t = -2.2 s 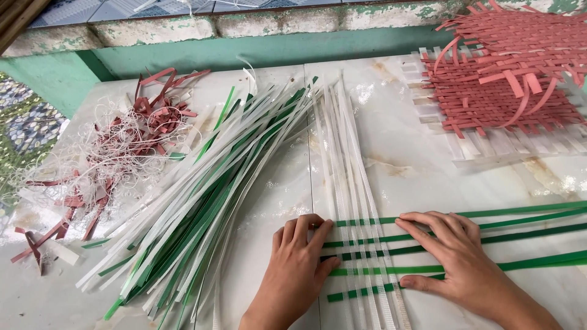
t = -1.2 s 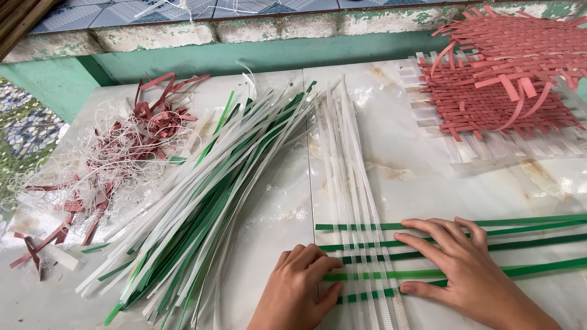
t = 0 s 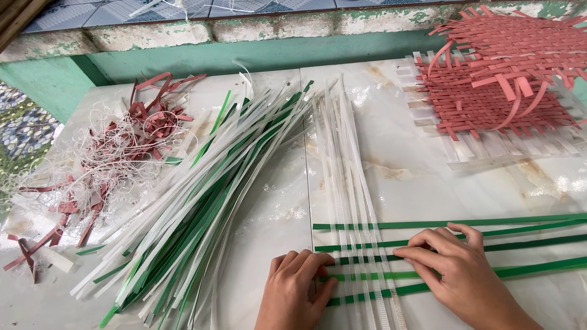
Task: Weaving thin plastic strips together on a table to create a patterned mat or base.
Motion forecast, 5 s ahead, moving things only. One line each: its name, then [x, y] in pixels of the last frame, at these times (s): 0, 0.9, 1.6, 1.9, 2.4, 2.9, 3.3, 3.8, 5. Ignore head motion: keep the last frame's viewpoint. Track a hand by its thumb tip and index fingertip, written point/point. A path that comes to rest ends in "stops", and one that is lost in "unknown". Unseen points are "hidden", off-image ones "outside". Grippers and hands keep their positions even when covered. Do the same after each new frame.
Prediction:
left hand: [333, 280]/[333, 265] [335, 282]/[333, 270] [340, 294]/[338, 278] [342, 309]/[338, 287] [340, 308]/[338, 285] [337, 303]/[339, 286] [337, 302]/[338, 282] [333, 302]/[336, 279] [333, 291]/[334, 262]
right hand: [412, 260]/[395, 256] [412, 261]/[396, 258] [411, 260]/[397, 254] [425, 284]/[416, 270] [430, 294]/[414, 286] [436, 295]/[412, 284] [435, 295]/[413, 283] [433, 297]/[427, 272] [417, 288]/[409, 261]

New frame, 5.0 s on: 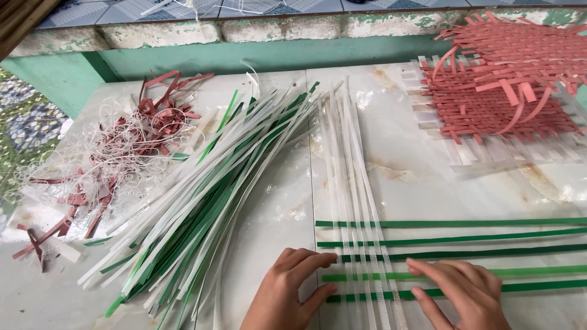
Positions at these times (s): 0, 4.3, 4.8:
translucent white plastic strip: hidden [493, 135] [434, 79]
right hand: [417, 287]/[410, 261] [422, 250]/[415, 249] [408, 165]/[409, 171]

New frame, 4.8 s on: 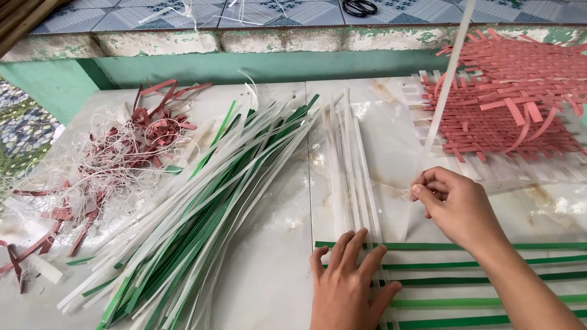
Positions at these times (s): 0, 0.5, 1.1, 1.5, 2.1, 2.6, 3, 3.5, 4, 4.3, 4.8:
translucent white plastic strip: [443, 99] [380, 124] [413, 161] [435, 153] [410, 189] [413, 192] [424, 195] [420, 201] [422, 205] [420, 205] [410, 208]
left hand: [401, 285]/[383, 252] [389, 284]/[386, 268] [389, 284]/[386, 275] stops
right hand: [415, 187]/[416, 193] [404, 197]/[405, 202] [415, 211]/[418, 218] [427, 225]/[432, 233] [419, 219]/[423, 214] [426, 223]/[428, 217] [428, 233]/[437, 236] [425, 222]/[426, 226] [424, 225]/[428, 231] [425, 237]/[433, 217] [430, 284]/[417, 226]

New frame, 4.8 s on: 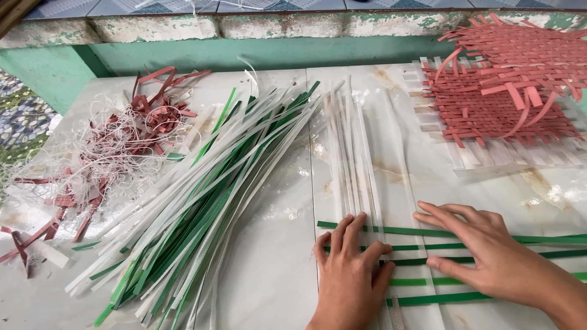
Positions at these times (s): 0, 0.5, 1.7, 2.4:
translucent white plastic strip: [408, 191] [402, 198] [382, 200] [376, 198]
left hand: [391, 262]/[387, 252] [391, 262]/[389, 253] [389, 265]/[390, 228] [392, 266]/[384, 232]
right hand: [427, 263]/[415, 208] [425, 319]/[406, 216] [396, 319]/[389, 208] [391, 308]/[386, 213]

